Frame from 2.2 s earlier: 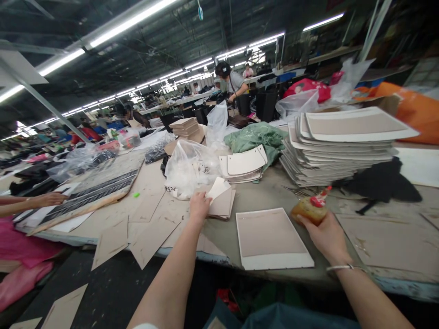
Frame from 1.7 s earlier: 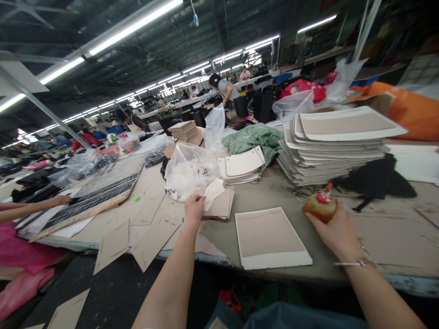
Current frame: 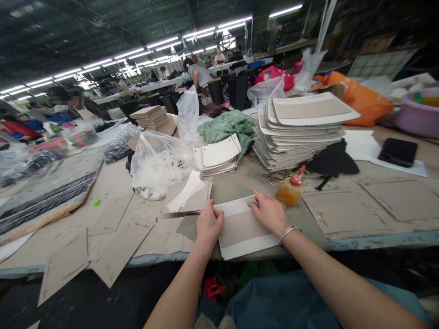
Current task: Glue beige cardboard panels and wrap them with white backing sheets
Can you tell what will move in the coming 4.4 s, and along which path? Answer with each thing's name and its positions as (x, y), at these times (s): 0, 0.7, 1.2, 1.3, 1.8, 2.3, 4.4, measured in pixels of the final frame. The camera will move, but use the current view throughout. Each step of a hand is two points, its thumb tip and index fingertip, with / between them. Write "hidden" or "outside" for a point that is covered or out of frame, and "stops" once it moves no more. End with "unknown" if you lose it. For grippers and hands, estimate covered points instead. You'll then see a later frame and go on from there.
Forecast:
left hand: (220, 213)/(215, 202) (235, 235)/(235, 239) (237, 238)/(234, 241) (237, 238)/(233, 240) (233, 227)/(228, 213) (238, 232)/(227, 214) (214, 209)/(221, 210)
right hand: (252, 202)/(251, 189) (234, 229)/(229, 214) (233, 229)/(230, 212) (233, 229)/(229, 212) (236, 225)/(236, 206) (242, 220)/(248, 202) (327, 93)/(329, 78)

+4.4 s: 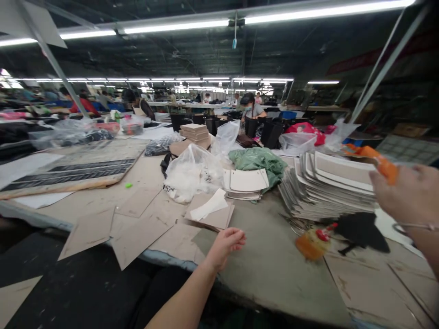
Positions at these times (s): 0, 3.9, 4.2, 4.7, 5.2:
beige cardboard panel: (217, 216) hidden (232, 254) (257, 250) (254, 258)
right hand: (370, 172)/(372, 160) (261, 266)/(249, 267) (279, 268)/(268, 264) (299, 258)/(294, 255) (288, 261)/(282, 259)

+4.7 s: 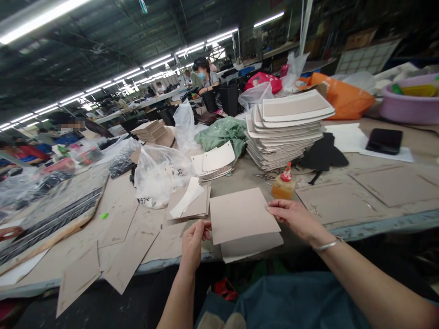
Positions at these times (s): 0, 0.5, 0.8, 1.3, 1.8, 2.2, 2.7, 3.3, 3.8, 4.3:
beige cardboard panel: (242, 216) (243, 223) stops
left hand: (201, 222)/(209, 226) (220, 227)/(220, 237) stops

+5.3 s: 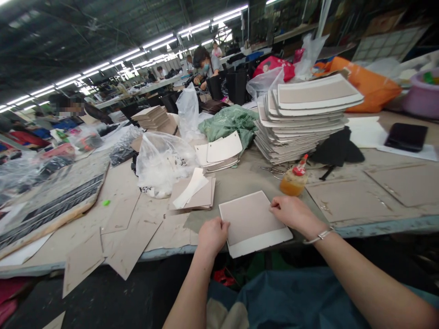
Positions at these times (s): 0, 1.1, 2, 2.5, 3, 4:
glue bottle with red nozzle: (293, 181) (293, 181) (292, 179) (255, 211) (249, 216) (268, 214)
left hand: (227, 223)/(223, 230) (227, 224)/(230, 215) (262, 253)/(241, 218) (262, 258)/(257, 236) stops
right hand: (274, 208)/(274, 211) (254, 217)/(255, 197) (281, 189)/(301, 169) (268, 215)/(255, 201) (261, 220)/(247, 213) (279, 217)/(267, 206)

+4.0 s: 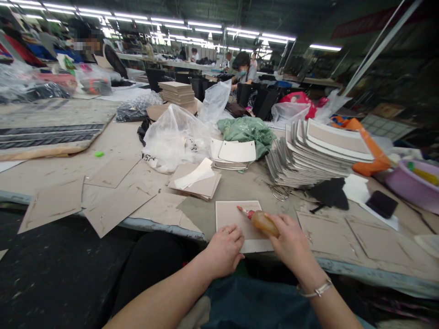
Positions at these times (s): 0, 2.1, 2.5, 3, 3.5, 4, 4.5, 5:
glue bottle with red nozzle: (263, 223) (286, 204) stops
white backing strip: (195, 175) (201, 172) (199, 171) (240, 203) (254, 215) (260, 225) (251, 216) (246, 215)
left hand: (245, 258)/(246, 241) (189, 180)/(189, 181) (190, 176)/(188, 176) (227, 206)/(229, 206) (240, 221)/(242, 204) (255, 234)/(248, 233) (247, 214)/(247, 206) (231, 209)/(226, 210)
right hand: (272, 229)/(265, 216) (287, 216)/(294, 201) (271, 219)/(271, 206) (271, 211)/(257, 200) (262, 224)/(256, 203) (272, 218)/(262, 201) (258, 229)/(248, 216) (263, 219)/(261, 223)

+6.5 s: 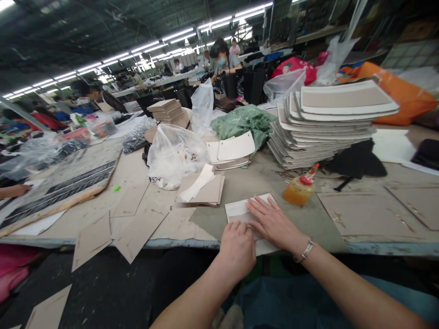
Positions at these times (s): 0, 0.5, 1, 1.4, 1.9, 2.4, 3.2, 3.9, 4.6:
white backing sheet: (263, 244) (263, 244) (263, 244) (263, 244) (263, 244) (263, 244) (263, 244) (261, 244) (253, 243)
white backing strip: (245, 207) (245, 207) (245, 207) (245, 207) (245, 207) (245, 207) (245, 207) (249, 204) (243, 199)
left hand: (255, 240)/(254, 234) (254, 239)/(253, 233) (248, 229)/(239, 211) (247, 231)/(239, 214) (245, 231)/(237, 215) (246, 230)/(238, 215) (242, 224)/(235, 211) (231, 215)/(222, 202) (230, 223)/(224, 211)
right hand: (253, 221)/(247, 206) (252, 225)/(247, 209) (252, 225)/(246, 209) (252, 226)/(247, 208) (259, 220)/(262, 203) (260, 219)/(263, 202) (255, 221)/(254, 201) (270, 215)/(274, 196) (273, 217)/(278, 198)

